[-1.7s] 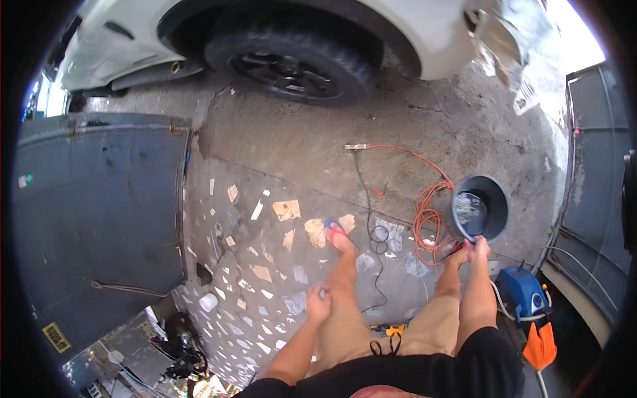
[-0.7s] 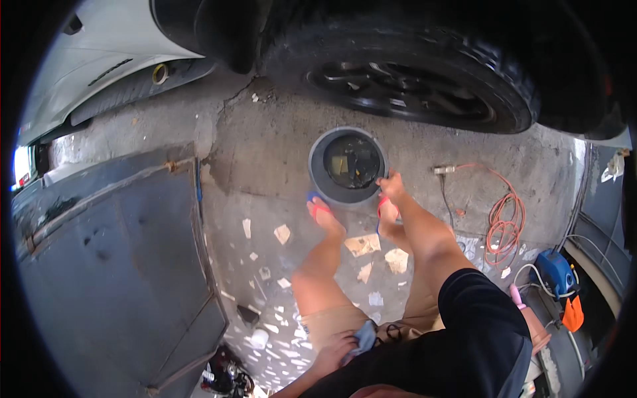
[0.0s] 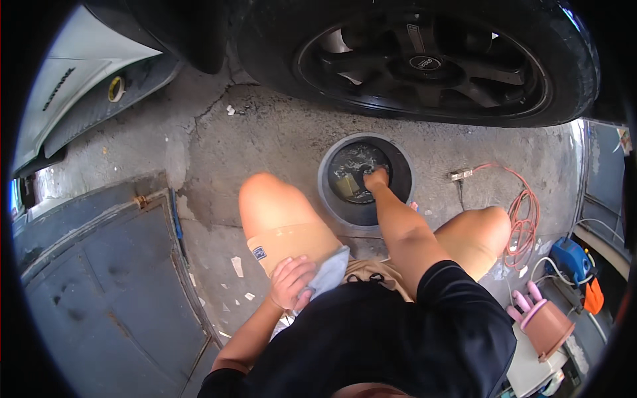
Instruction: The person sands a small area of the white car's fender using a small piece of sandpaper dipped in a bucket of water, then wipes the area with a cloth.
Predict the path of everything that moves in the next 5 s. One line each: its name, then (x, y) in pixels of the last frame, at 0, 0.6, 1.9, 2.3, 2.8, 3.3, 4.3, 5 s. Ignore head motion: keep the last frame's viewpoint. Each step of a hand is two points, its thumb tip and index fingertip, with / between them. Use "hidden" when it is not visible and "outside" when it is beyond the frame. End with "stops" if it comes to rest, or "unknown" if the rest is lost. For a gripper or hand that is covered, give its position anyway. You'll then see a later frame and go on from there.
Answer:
light blue cloth: (327, 273) (310, 275) (356, 246) (375, 238) (376, 235) (371, 260) (420, 271) (420, 271)
left hand: (310, 292)/(311, 278) (301, 275)/(302, 263) (335, 255)/(336, 244) (355, 248)/(355, 235) (357, 260)/(354, 247) (357, 269)/(344, 264) (374, 241)/(361, 215) (344, 138)/(333, 126)
right hand: (370, 172)/(371, 169) (357, 174)/(361, 170) (343, 189)/(344, 181) (357, 171)/(340, 167) (367, 173)/(353, 174) (371, 182)/(353, 183) (352, 181)/(338, 168) (358, 171)/(356, 167)

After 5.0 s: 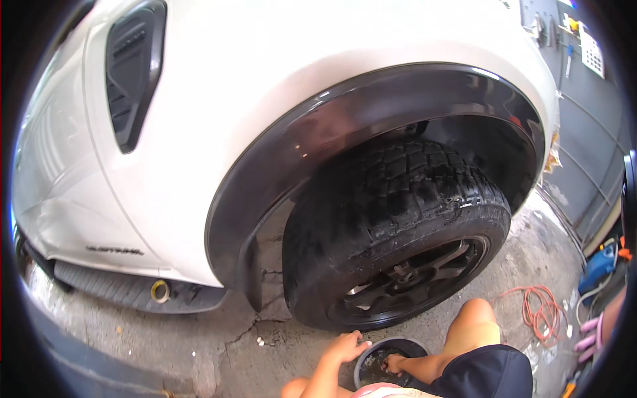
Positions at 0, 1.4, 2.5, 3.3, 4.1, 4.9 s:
light blue cloth: (465, 393) (465, 393) (465, 393) outside hidden outside
black sandpaper piece: hidden hidden (379, 363) (366, 366) (435, 393) (453, 305)
left hand: (370, 346)/(358, 341) (357, 352)/(355, 344) (380, 345)/(363, 340) outside unknown
right hand: (384, 371)/(381, 370) (387, 375)/(382, 368) (389, 375)/(375, 370) (365, 370)/(361, 363) (433, 396)/(423, 386) (445, 326)/(453, 303)

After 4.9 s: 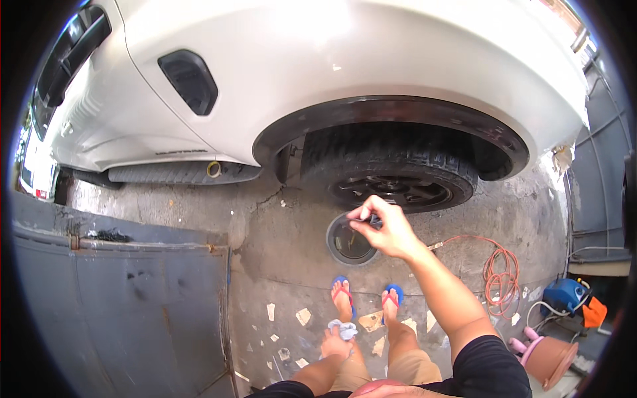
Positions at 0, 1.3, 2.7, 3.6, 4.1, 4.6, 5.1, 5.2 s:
light blue cloth: (343, 329) (349, 325) (343, 326) (301, 343) (284, 313) (299, 313) stops
black sandpaper piece: (364, 218) (350, 41) (341, 19) (373, 192) (356, 62) (361, 52) (338, 46) (290, 113)
left hand: (354, 340)/(337, 327) (356, 337)/(341, 325) (352, 337)/(336, 325) (304, 356)/(294, 341) (294, 325)/(277, 310) (307, 320)/(291, 310) stops
right hand: (355, 226)/(366, 217) (339, 42)/(355, 33) (349, 16)/(354, 12) (362, 188)/(368, 187) (360, 54)/(369, 59) (350, 62)/(353, 55) (343, 56)/(344, 53) (308, 110)/(313, 110)

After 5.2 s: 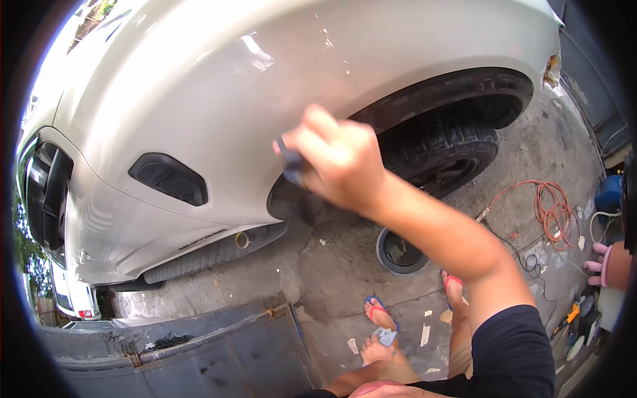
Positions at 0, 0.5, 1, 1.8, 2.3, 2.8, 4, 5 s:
light blue cloth: (385, 336) (362, 348) (365, 346) (394, 343) (391, 338) stops
black sandpaper piece: (292, 164) (390, 232) (417, 251) (342, 91) (378, 55) (360, 62) (329, 35) (327, 87)
left hand: (394, 343)/(378, 336) (372, 358)/(356, 352) (374, 352)/(358, 347) (400, 352)/(386, 342) (395, 347)/(383, 340) stops
right hand: (310, 151)/(315, 149) (413, 249)/(415, 247) (418, 253)/(422, 250) (333, 66)/(340, 65) (337, 61)/(342, 63) (332, 55)/(340, 53) (284, 44)/(302, 49) (298, 67)/(320, 70)

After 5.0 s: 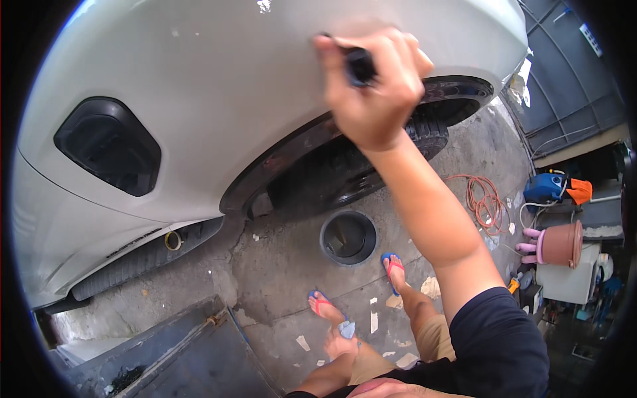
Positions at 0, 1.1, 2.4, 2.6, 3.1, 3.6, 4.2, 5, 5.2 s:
black sandpaper piece: (358, 65) (337, 66) (378, 22) (393, 16) (335, 41) (406, 23) (423, 43) (405, 82) (431, 73)
right hand: (331, 34)/(356, 46) (335, 29)/(360, 33) outside/(374, 7) outside/(364, 10) outside/(355, 17) (342, 10)/(361, 21) (364, 33)/(374, 39) (379, 64)/(384, 70) (377, 66)/(387, 75)

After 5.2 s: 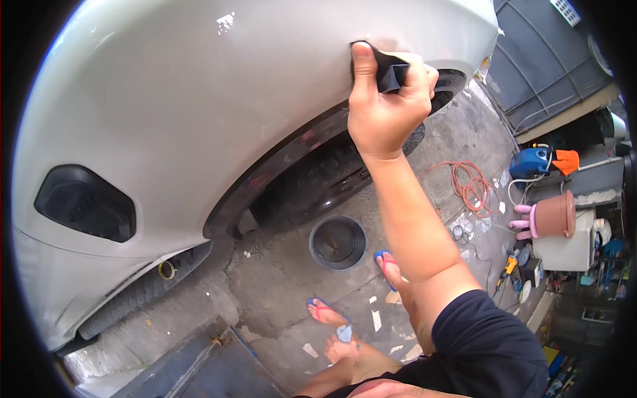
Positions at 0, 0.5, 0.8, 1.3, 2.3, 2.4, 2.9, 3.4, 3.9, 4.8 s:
black sandpaper piece: (389, 72) (315, 113) (375, 50) (366, 59) (386, 44) (346, 16) (347, 39) (337, 68) (324, 107) (305, 52)
right hand: (329, 74)/(340, 82) (313, 52)/(325, 61) (308, 45)/(328, 55) (307, 28)/(332, 48) (327, 13)/(348, 32) (310, 7)/(337, 25) (327, 22)/(345, 35) (316, 39)/(340, 59) (295, 81)/(319, 92) (273, 24)/(298, 29)

